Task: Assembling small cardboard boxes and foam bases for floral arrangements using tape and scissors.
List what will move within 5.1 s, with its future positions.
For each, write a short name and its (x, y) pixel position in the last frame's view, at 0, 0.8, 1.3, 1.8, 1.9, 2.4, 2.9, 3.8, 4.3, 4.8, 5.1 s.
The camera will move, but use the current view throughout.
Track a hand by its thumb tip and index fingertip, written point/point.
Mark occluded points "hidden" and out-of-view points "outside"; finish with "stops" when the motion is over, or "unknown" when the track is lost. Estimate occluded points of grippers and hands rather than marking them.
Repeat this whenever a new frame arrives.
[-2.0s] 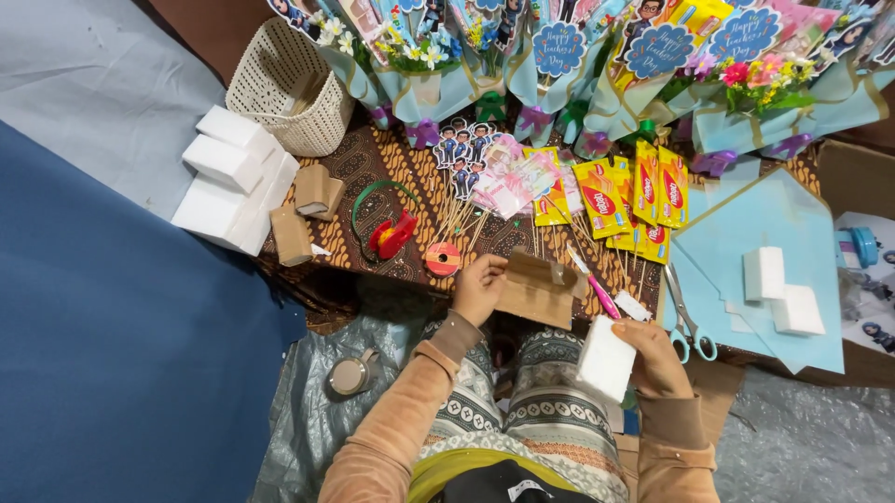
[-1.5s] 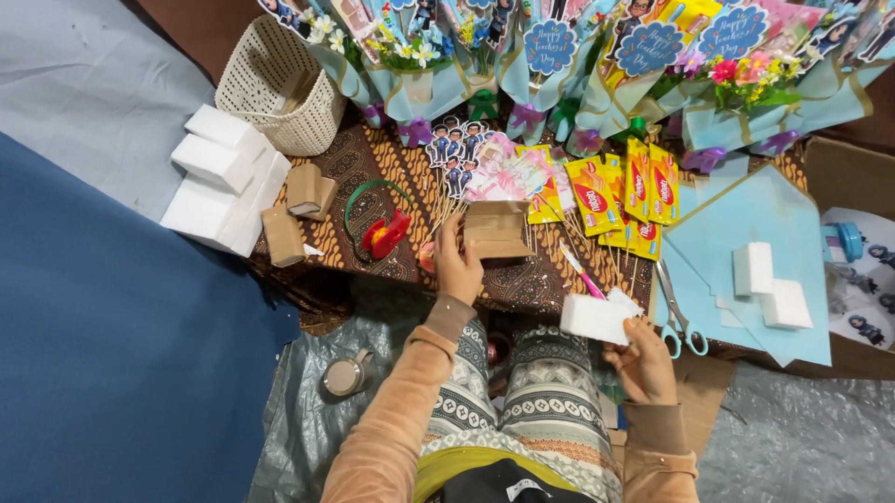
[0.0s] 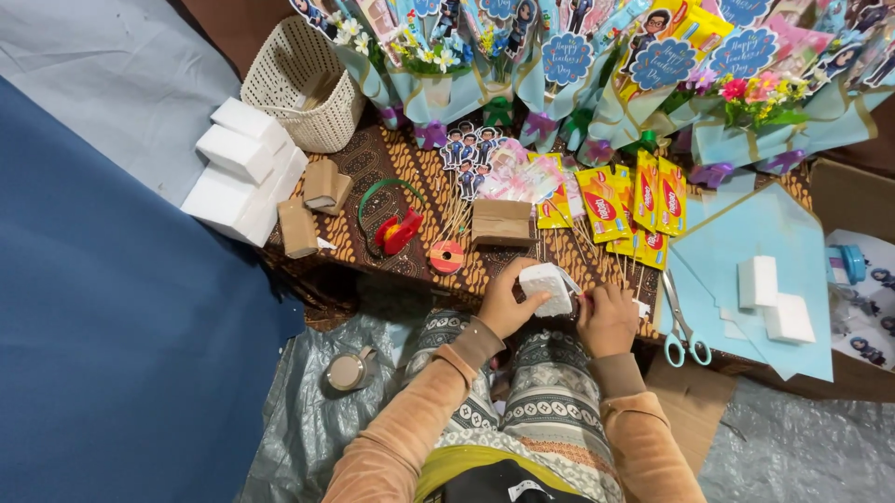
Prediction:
white foam block: (545, 289) (541, 276) (550, 277) (554, 273) stops
pink utility knife: (576, 289) (595, 312) (585, 301) (588, 296) (588, 295) (586, 292) (578, 291) (571, 300) (567, 301) (564, 298) (562, 305)
left hand: (547, 297)/(541, 267) (551, 287)/(549, 266) (556, 271)/(547, 268) stops
right hand: (580, 299)/(589, 298) (585, 323)/(591, 302) (571, 325)/(577, 301) (573, 325)/(578, 300) (575, 325)/(579, 300) (577, 323)/(581, 305) (573, 320)/(576, 309) (569, 328)/(573, 322) stops

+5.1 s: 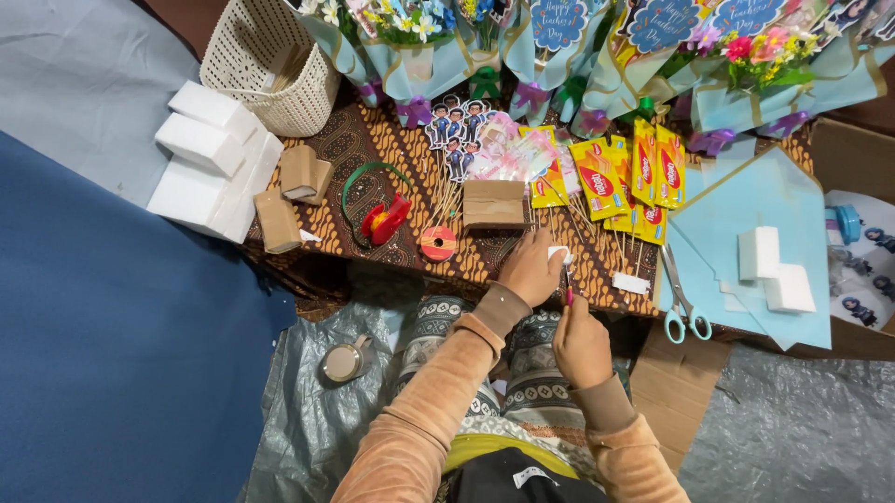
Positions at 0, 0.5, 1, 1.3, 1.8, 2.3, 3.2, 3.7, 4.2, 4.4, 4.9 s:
pink utility knife: (569, 293) (567, 282) (562, 278) (562, 285) (562, 278) (562, 275) (558, 288) (556, 287) (557, 287) (557, 291) (563, 297)
left hand: (563, 249)/(549, 248) (561, 245)/(548, 247) (560, 246)/(547, 246) (560, 247)/(548, 247) (561, 244)/(549, 243) (561, 242)/(549, 241) (560, 240)/(548, 241) (559, 241)/(547, 241) (566, 265)/(549, 244) (555, 265)/(548, 245) (552, 265)/(545, 248)
right hand: (566, 308)/(568, 302) (561, 301)/(565, 296) (558, 296)/(562, 293) (558, 304)/(562, 300) (557, 296)/(562, 296) (557, 294)/(562, 295) (553, 301)/(560, 308) (552, 302)/(558, 308) (554, 301)/(557, 310) (553, 306)/(559, 315) (560, 315)/(563, 325)

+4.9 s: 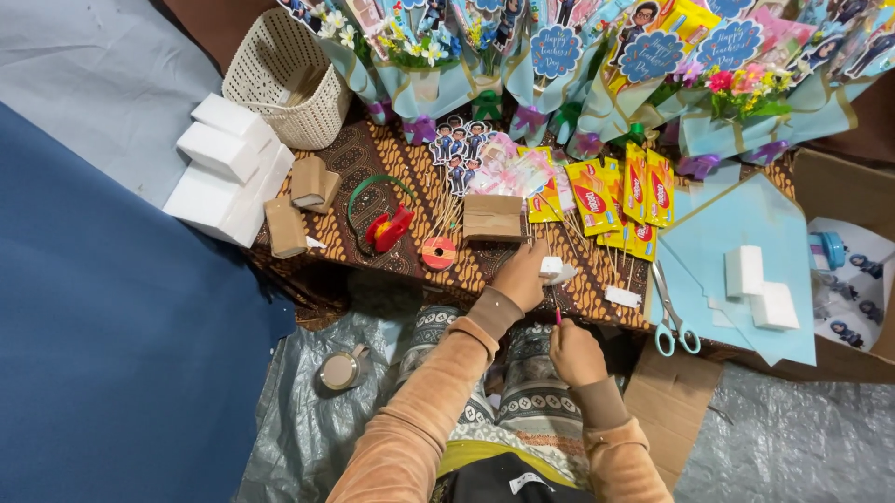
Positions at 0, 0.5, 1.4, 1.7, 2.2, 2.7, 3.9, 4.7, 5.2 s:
white foam block: (551, 268) (544, 271) (538, 278) (500, 313) (511, 314) (533, 330) (534, 349) (531, 344) (522, 349)
pink utility knife: (558, 314) (560, 303) (616, 332) (632, 300) (632, 320) (607, 356) (576, 340) (580, 344) (558, 359)
left hand: (548, 281)/(541, 265) (548, 283)/(542, 266) (539, 288)/(537, 270) (504, 321)/(499, 300) (509, 310)/(492, 282) (527, 326)/(516, 283) (532, 321)/(549, 301) (527, 318)/(544, 311) (524, 315)/(521, 292)
right hand: (555, 331)/(558, 342) (560, 314)/(560, 330) (609, 340)/(603, 342) (620, 304)/(633, 286) (613, 329)/(625, 317) (568, 357)/(566, 331) (565, 338)/(577, 328) (546, 356)/(559, 303) (533, 354)/(542, 307)

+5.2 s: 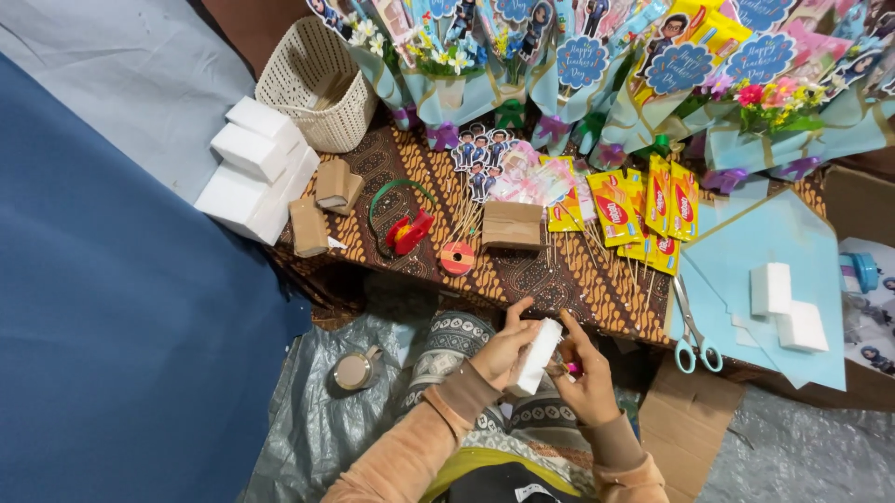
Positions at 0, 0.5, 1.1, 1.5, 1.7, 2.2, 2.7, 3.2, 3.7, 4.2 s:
white foam block: (534, 356) (552, 300) (554, 278) stops
pink utility knife: (571, 367) (596, 330) (582, 316) (575, 320) (573, 322) (568, 320) (567, 319) stops
left hand: (538, 322)/(535, 299) (556, 322)/(546, 296) (546, 295)/(540, 278) stops
right hand: (545, 362)/(556, 315) (563, 332)/(573, 309) (578, 322)/(586, 300) (572, 327)/(581, 311) (569, 326)/(576, 312) (564, 322)/(571, 310) (561, 319)/(567, 307) (559, 319)/(564, 307) (557, 314)/(562, 302) (555, 320)/(560, 309)

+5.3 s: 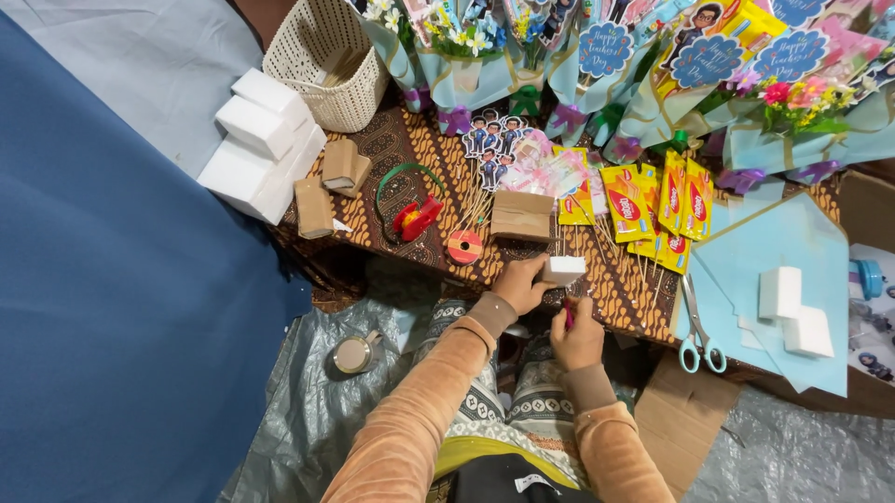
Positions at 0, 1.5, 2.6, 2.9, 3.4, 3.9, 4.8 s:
white foam block: (565, 270) (546, 270) (557, 271) (571, 271) stops
pink utility knife: (568, 312) (606, 324) (638, 339) (610, 324) (600, 321) (596, 317) (595, 312)
left hand: (554, 286)/(551, 265) (543, 280)/(539, 261) (548, 287)/(547, 257) (556, 286)/(558, 256) (582, 280)/(579, 263) stops
right hand: (563, 311)/(570, 301) (604, 335)/(599, 319) (635, 353)/(630, 345) (605, 327)/(609, 314) (593, 320)/(601, 311) (592, 320)/(599, 312) (588, 314)/(596, 308)

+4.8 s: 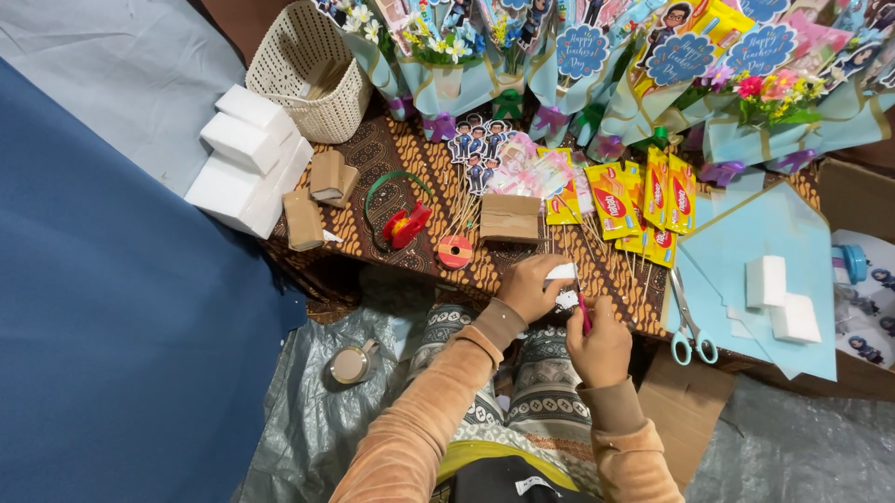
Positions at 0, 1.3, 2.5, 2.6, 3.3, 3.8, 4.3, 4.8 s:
white foam block: (561, 272) (561, 271) (558, 271) (557, 271) (540, 296) (508, 303) (505, 286) (565, 297)
pink utility knife: (583, 310) (577, 309) (572, 303) (572, 309) (615, 331) (561, 328) (578, 320) (640, 342)
left hand: (570, 280)/(567, 265) (569, 279)/(564, 263) (568, 279)/(563, 264) (567, 279)/(563, 263) (544, 260)/(542, 245) (502, 257)/(526, 251) (478, 261)/(489, 244) (529, 276)/(523, 253)
right hand: (577, 313)/(584, 306) (570, 312)/(577, 306) (566, 306)/(572, 301) (565, 310)/(573, 305) (583, 336)/(593, 347) (557, 332)/(565, 295) (577, 332)/(583, 323) (571, 307)/(579, 282)

